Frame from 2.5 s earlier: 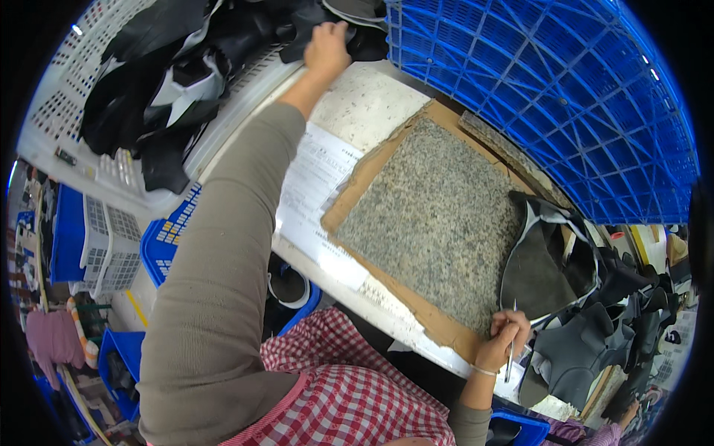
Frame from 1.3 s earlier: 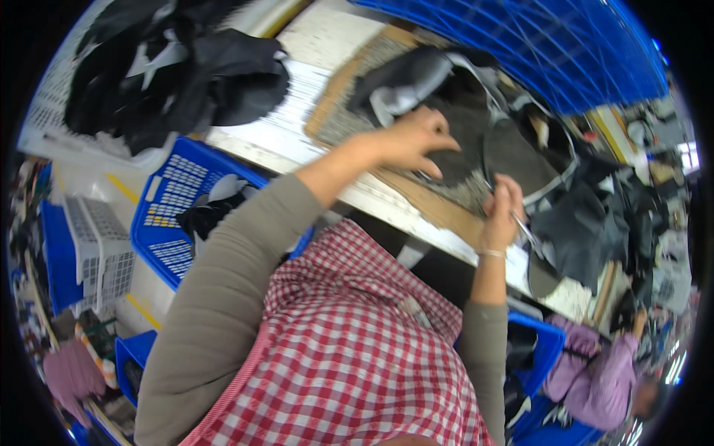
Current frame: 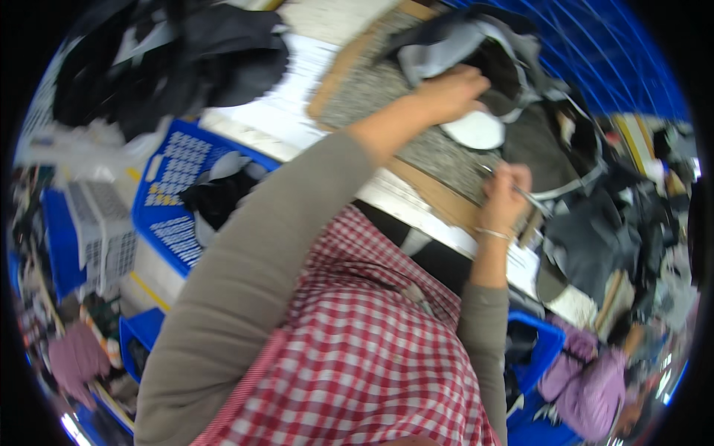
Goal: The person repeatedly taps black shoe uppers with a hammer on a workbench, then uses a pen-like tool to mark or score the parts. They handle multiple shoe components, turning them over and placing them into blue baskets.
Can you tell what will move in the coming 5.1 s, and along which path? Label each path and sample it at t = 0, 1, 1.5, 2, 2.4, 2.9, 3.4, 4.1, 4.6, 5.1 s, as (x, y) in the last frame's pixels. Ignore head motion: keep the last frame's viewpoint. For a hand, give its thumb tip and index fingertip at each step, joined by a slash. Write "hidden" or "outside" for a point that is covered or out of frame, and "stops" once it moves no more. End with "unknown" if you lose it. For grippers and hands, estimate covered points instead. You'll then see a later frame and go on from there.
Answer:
silver pen: (522, 192) (519, 186) (519, 197) (522, 205) (526, 196) (478, 169) (471, 162) hidden hidden hidden
black shoe upper with grey lining: (474, 67) (464, 80) stops
black shoe upper with white lining: hidden outside (384, 49) (333, 48) (368, 15) (392, 77) (392, 81) (348, 71) (385, 64) (610, 177)
black shoe upper with white lining: (145, 50) (145, 50) (145, 50) (145, 50) (145, 50) (145, 50) (145, 50) (145, 50) (145, 50) (153, 37)
left hand: (483, 114)/(483, 91) outside (396, 119)/(404, 119) (327, 134)/(339, 83) (379, 78)/(379, 65) (418, 136)/(422, 102) (422, 138)/(421, 103) (389, 168)/(406, 144) (381, 190)/(410, 181) (154, 77)/(143, 68)
right hand: (497, 164)/(499, 175) (497, 156)/(494, 160) (514, 165)/(494, 157) (502, 165)/(488, 163) (520, 167)/(510, 160) (445, 151)/(453, 157) (437, 142)/(447, 153) (420, 66)/(437, 70) (452, 56)/(478, 39) (643, 223)/(641, 222)

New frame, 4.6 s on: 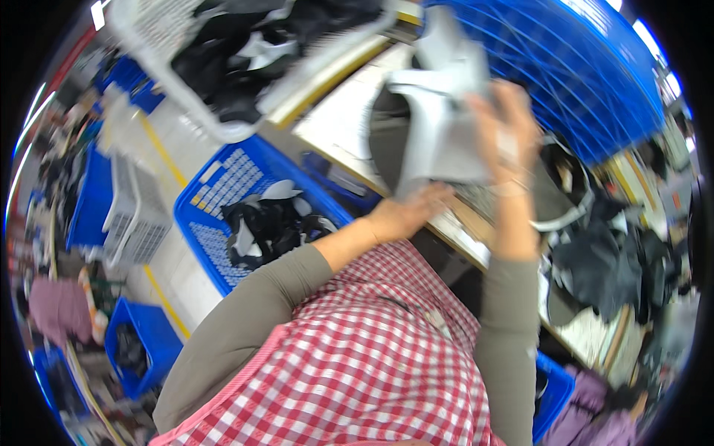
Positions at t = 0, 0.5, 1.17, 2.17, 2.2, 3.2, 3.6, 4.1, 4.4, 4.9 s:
silver pen: hidden hidden (480, 170) (518, 206) (516, 204) (487, 185) (507, 193) (520, 204) (529, 212) (545, 229)
black shoe upper with white lining: (435, 123) (610, 224) (573, 234) stops
black shoe upper with white lining: (259, 56) (265, 51) (453, 124) (436, 115) (437, 118) (437, 160) (449, 140) (553, 144) (607, 186) (598, 186)
black shoe upper with white lining: hidden hidden hidden hidden hidden hidden hidden hidden (204, 44) (305, 14)
left hand: (425, 211)/(448, 203) (261, 82)/(256, 70) (483, 77)/(487, 76) (433, 144)/(435, 131) (435, 148)/(435, 136) (454, 165)/(454, 146) (428, 174)/(439, 165) (339, 106)/(347, 98) (203, 29)/(189, 24) (267, 9)/outside
right hand: (481, 108)/(496, 99) (641, 251)/(641, 253) (459, 152)/(483, 144) (500, 183)/(493, 182) (497, 184)/(494, 184) (463, 173)/(471, 181) (492, 167)/(493, 164) (612, 163)/(605, 157) (634, 226)/(634, 223) (539, 185)/(518, 178)

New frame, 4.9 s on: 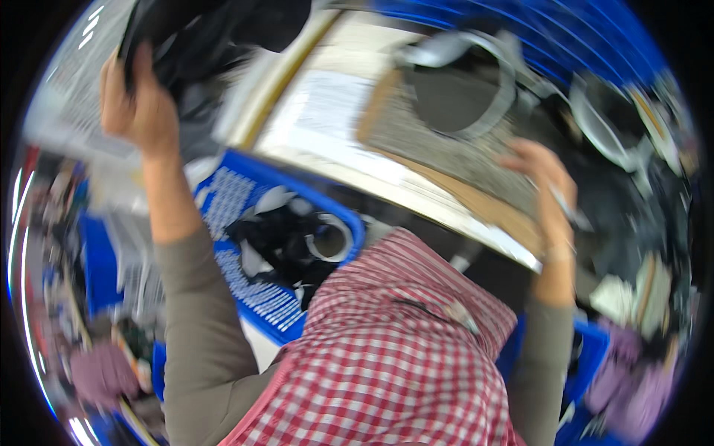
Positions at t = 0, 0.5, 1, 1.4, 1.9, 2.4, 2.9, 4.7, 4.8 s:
silver pen: (563, 206) (523, 144) (497, 156) (544, 198) (546, 182) (517, 176) (516, 175) stops
black shoe upper with white lining: (201, 33) (472, 94) (501, 97) (473, 110) (466, 113) (461, 119) (462, 117) (529, 103) (529, 103)
black shoe upper with white lining: hidden hidden hidden hidden hidden hidden hidden (361, 45) (464, 113)
left hand: (156, 51)/(148, 33) (334, 90)/(366, 74) (464, 165)/(478, 139) (480, 170)/(479, 145) (489, 148)/(489, 136) (476, 144)/(466, 128) (476, 147)/(469, 131) (220, 45)/(229, 7) (287, 41)/(316, 0)
right hand: (550, 155)/(522, 144) (495, 124)/(492, 105) (493, 144)/(500, 136) (527, 170)/(513, 167) (526, 158)/(531, 164) (487, 158)/(496, 167) (489, 161)/(498, 171) (502, 163)/(488, 132) (519, 178)/(507, 142)

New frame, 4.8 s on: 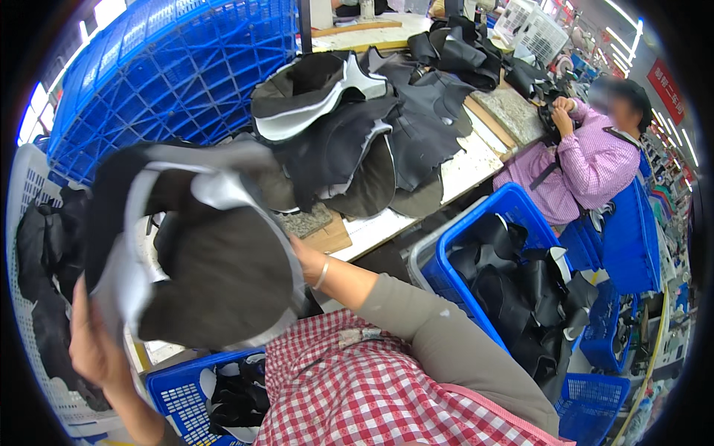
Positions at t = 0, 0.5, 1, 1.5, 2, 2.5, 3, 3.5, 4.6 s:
silver pen: (253, 237) (263, 216) (275, 194) (329, 204) (302, 213) (306, 213) (367, 254) hidden hidden
black shoe upper with white lining: (190, 245) (207, 255) (206, 227) (227, 215) (227, 206) (230, 207) (227, 202) (232, 200) (219, 273)
left hand: (91, 310)/(80, 282) (111, 250)/(102, 211) (132, 236)/(119, 209) (279, 238)/(264, 228) (267, 216)/(266, 212) (266, 217)/(266, 214) (271, 270)/(278, 251) (224, 178)/(212, 154) (226, 318)/(214, 304)
right hand: (251, 239)/(231, 225) (284, 250)/(262, 269) (238, 209)/(237, 205) (300, 198)/(298, 199) (274, 221)/(288, 221) (275, 220)/(290, 222) (366, 239)/(363, 241) (317, 203)/(319, 199) (320, 202)/(317, 196)

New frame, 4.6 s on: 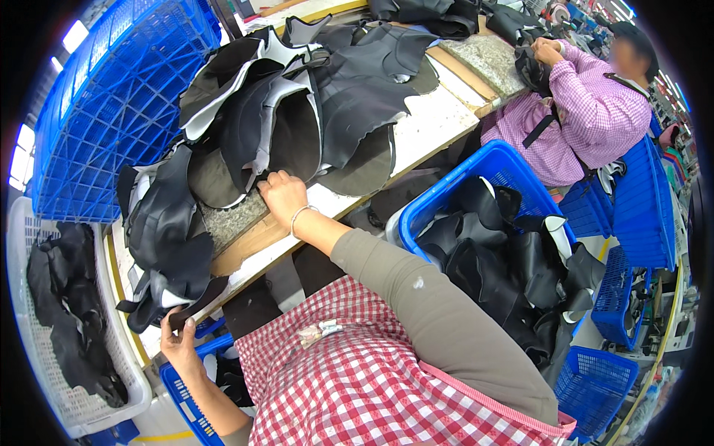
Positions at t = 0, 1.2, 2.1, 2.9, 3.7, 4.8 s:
black shoe upper with white lining: (173, 284) (105, 236) (174, 172) stops
black leather shoe upper: hidden (529, 268) (524, 264) (444, 224) (423, 268) (399, 247)
left hand: (190, 323)/(178, 311) (90, 238)/(81, 237) (138, 222)/(118, 206) (421, 241)/(418, 223) (387, 269)/(386, 255) (389, 241)/(384, 242)
right hand: (267, 194)/(264, 187) (505, 287)/(508, 280) (520, 273)/(533, 267) (449, 240)/(464, 220) (410, 258)/(421, 241) (396, 246)/(408, 241)

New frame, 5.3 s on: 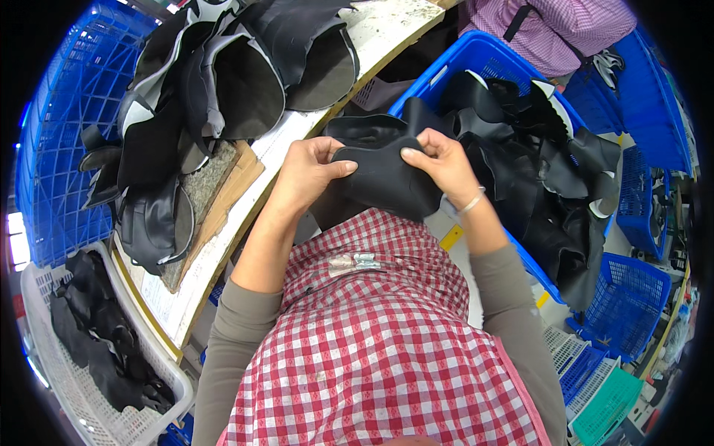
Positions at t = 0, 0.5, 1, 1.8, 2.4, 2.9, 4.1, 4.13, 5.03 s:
black leather shoe upper: (382, 165) (383, 181) (387, 186) (386, 158) (406, 65) (417, 56) (393, 189) (391, 188) hidden
left hand: (356, 163)/(354, 158) (362, 163)/(354, 160) (367, 176)/(361, 168) (368, 162)/(357, 154) (367, 43)/(365, 36) (375, 27)/(379, 24) (372, 191)/(368, 185) (375, 193)/(372, 186) (132, 192)/(112, 197)
right hand: (402, 156)/(409, 156) (386, 181)/(397, 166) (399, 171)/(407, 156) (401, 173)/(404, 167) (431, 35)/(427, 29) (442, 24)/(441, 16) (408, 216)/(411, 202) (410, 217)/(412, 202) (222, 235)/(214, 230)

